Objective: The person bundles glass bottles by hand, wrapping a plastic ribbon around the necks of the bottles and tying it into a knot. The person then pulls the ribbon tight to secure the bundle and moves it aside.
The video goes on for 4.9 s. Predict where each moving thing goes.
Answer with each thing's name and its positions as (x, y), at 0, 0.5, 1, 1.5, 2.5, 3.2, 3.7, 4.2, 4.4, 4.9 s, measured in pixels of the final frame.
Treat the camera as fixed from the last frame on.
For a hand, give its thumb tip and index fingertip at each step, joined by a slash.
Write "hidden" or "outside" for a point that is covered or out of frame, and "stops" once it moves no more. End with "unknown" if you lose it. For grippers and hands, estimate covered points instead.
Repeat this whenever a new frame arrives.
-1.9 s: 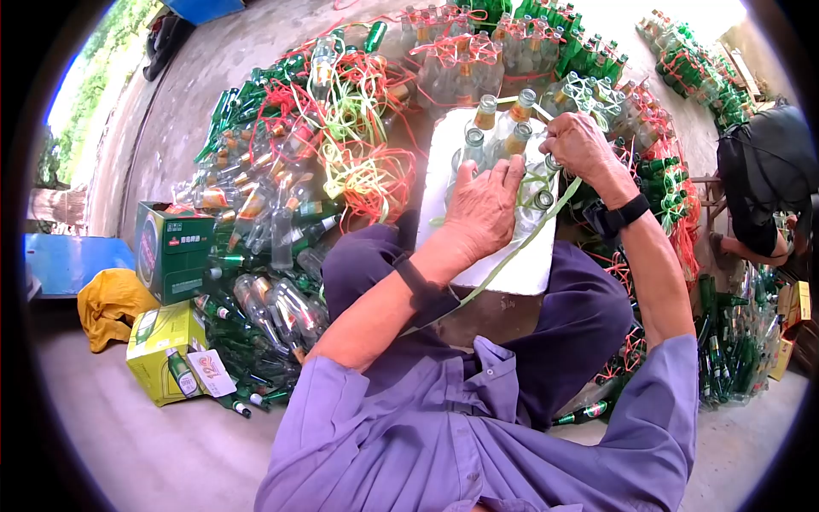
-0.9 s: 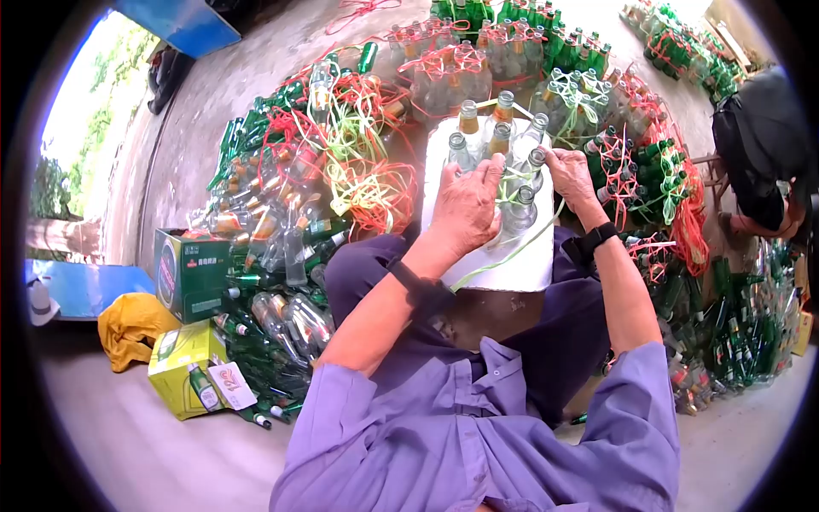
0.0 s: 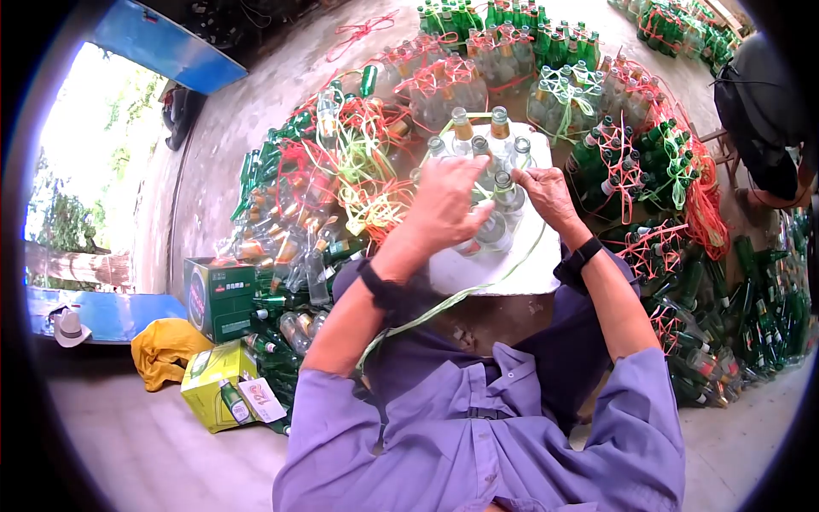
light green plastic ribbon: (530, 248) (533, 252) (531, 251) (523, 232) (524, 240) (514, 232) (517, 235) (525, 248) stops
left hand: (485, 202)/(487, 155) (514, 184)/(501, 167) (513, 176)/(497, 164) (513, 178)/(497, 169) (521, 181)/(522, 152) (469, 135)/(475, 123) (463, 127)/(473, 123) (493, 168)/(480, 130) (500, 212)/(493, 161) (495, 209)/(500, 156)
right hand: (511, 168)/(526, 186) (516, 167)/(521, 183) (517, 172)/(515, 180) (523, 163)/(528, 173) (508, 169)/(522, 190) (515, 163)/(519, 181) (518, 163)/(522, 179) (526, 175)/(533, 196) (523, 177)/(534, 197) (535, 175)/(546, 190)

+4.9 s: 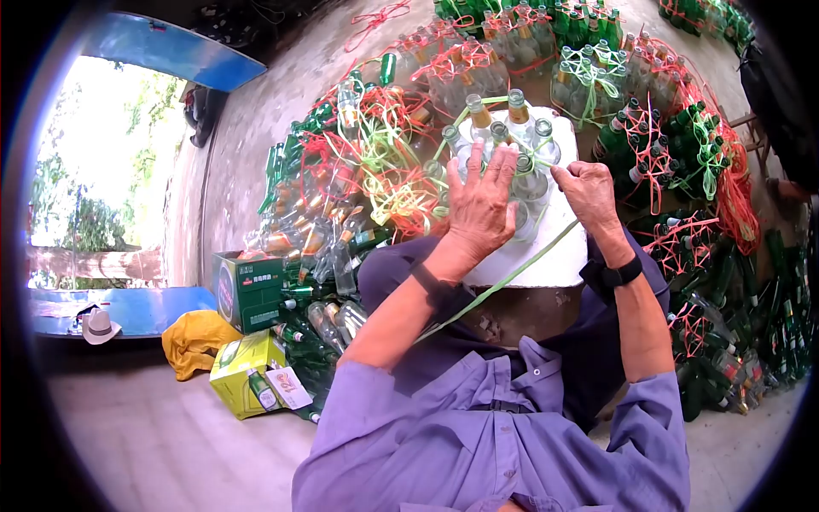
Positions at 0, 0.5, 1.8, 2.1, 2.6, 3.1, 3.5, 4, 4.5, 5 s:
bundle of clear glass bottles: (499, 169) (500, 166) (494, 163) (492, 161) (493, 164) (490, 159) (485, 158) (491, 155) (499, 163) (508, 169)
light green plastic ribbon: (550, 246) (554, 248) (559, 227) (566, 243) (575, 251) (578, 241) (565, 203) (567, 191) (554, 196) (477, 249)
left hand: (513, 202)/(515, 146) (537, 169)/(531, 134) (532, 171)/(523, 140) (532, 165)/(529, 138) (532, 163)/(534, 146) (524, 162)/(529, 145) (524, 163)/(526, 140) (531, 164)/(521, 134) (522, 253)/(511, 207) (383, 344)/(387, 336)
right hand: (555, 165)/(567, 181) (555, 168)/(566, 183) (568, 143)/(582, 148) (571, 157)/(591, 166) (575, 164)/(593, 177) (583, 162)/(602, 175) (560, 111)/(584, 119) (545, 113)/(552, 117) (547, 123)/(546, 127) (552, 117)/(554, 124)

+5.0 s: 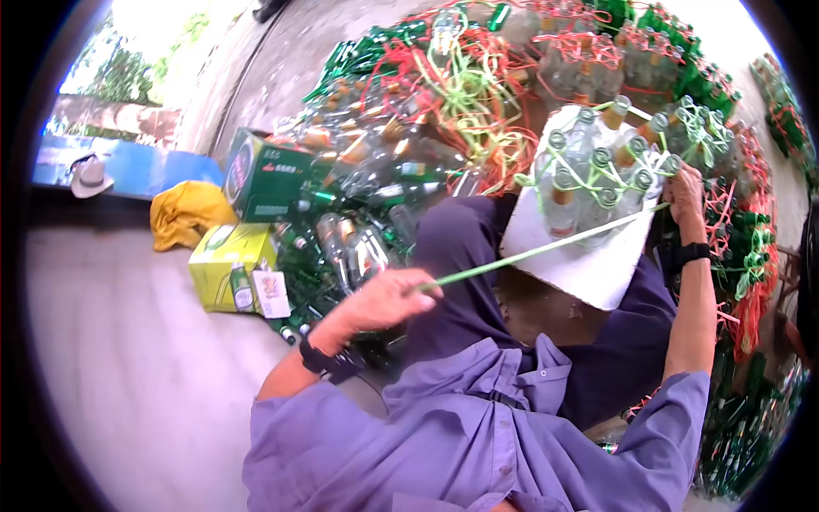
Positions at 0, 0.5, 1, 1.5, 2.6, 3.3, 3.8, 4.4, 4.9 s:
light green plastic ribbon: (563, 242) (540, 254) (491, 218) (500, 217) (528, 216) (500, 208) (576, 244) (590, 248) (583, 269)
left hand: (430, 301)/(435, 293) (408, 303)/(413, 310) (327, 245)/(332, 263) (378, 272)/(381, 288) (398, 365)/(402, 362) (285, 127)/(285, 121) (570, 153)/(565, 93) (566, 170)/(555, 108) (566, 121)/(575, 83)
right hand: (666, 156)/(666, 163) (674, 162)/(673, 165) (678, 163)/(677, 169) (680, 160)/(676, 165) (680, 162)/(682, 169) (664, 155)/(657, 159) (660, 158)/(658, 160) (665, 175)/(661, 160) (652, 199)/(640, 210)

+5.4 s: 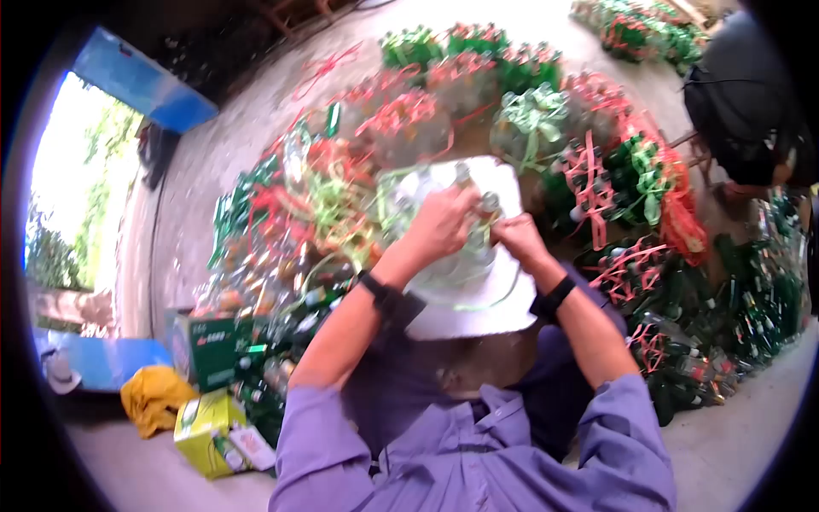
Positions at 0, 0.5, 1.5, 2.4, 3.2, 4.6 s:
light green plastic ribbon: (484, 303) (479, 296) (468, 279) (467, 284) (471, 286) (470, 260)
left hand: (466, 213)/(475, 193) (467, 222)/(481, 200) (435, 212)/(438, 194) (433, 202)/(440, 197) (441, 233)/(452, 193) (423, 237)/(434, 196)
right hand: (490, 227)/(491, 240) (481, 222)/(489, 240) (492, 222)/(499, 231) (501, 225)/(507, 235) (501, 228)/(520, 233) (496, 275)/(516, 287)

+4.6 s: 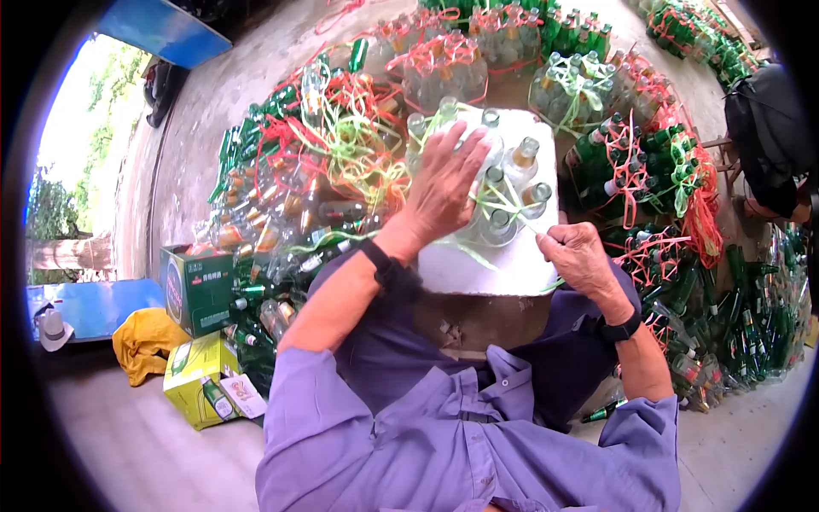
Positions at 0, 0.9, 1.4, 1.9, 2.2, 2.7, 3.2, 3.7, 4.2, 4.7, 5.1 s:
left hand: (465, 181)/(489, 138) (472, 186)/(402, 163) (470, 185)/(407, 149) (460, 195)/(405, 140) (446, 196)/(405, 158) (514, 199)/(502, 171) (494, 204)/(504, 178) (492, 202)/(501, 177) (492, 201)/(502, 179) (492, 200)/(502, 178) (495, 195)/(502, 178)
right hand: (541, 236)/(559, 253) (544, 234)/(547, 249) (540, 238)/(542, 252) (530, 235)/(533, 250) (530, 236)/(535, 248) (534, 240)/(537, 247) (530, 240)/(535, 245) (532, 235)/(536, 246) (538, 236)/(547, 249) stops

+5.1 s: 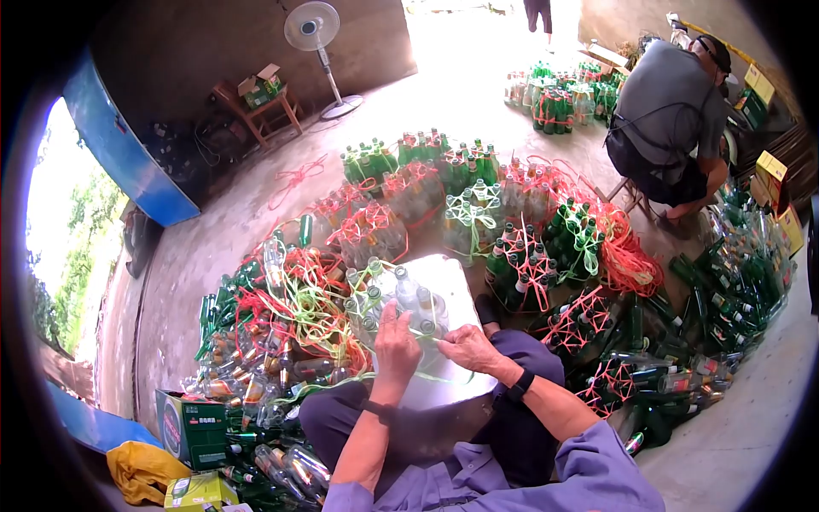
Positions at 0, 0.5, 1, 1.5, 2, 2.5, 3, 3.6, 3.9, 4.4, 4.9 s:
light green plastic ribbon: (427, 337) (422, 332) (423, 335) (421, 335) (421, 336) (423, 335) (423, 334) (417, 330) (423, 329) (432, 357) (430, 355)
left hand: (404, 324)/(405, 312) (404, 328)/(394, 303) (411, 342)/(388, 308) (410, 340)/(390, 307) (404, 341)/(388, 304) (407, 339)/(393, 303) (407, 336)/(398, 300) (405, 335)/(398, 300) (405, 336)/(398, 299) (413, 318)/(421, 288) (414, 317)/(421, 286)
right hand: (442, 342)/(451, 347) (443, 339)/(449, 343) (437, 337)/(452, 347) (440, 341)/(454, 345) (441, 340)/(456, 346) (442, 339)/(459, 345) (438, 338)/(456, 343) (428, 305)/(438, 304) (438, 303)/(442, 309) (441, 315)/(443, 316) (435, 312)/(443, 320)

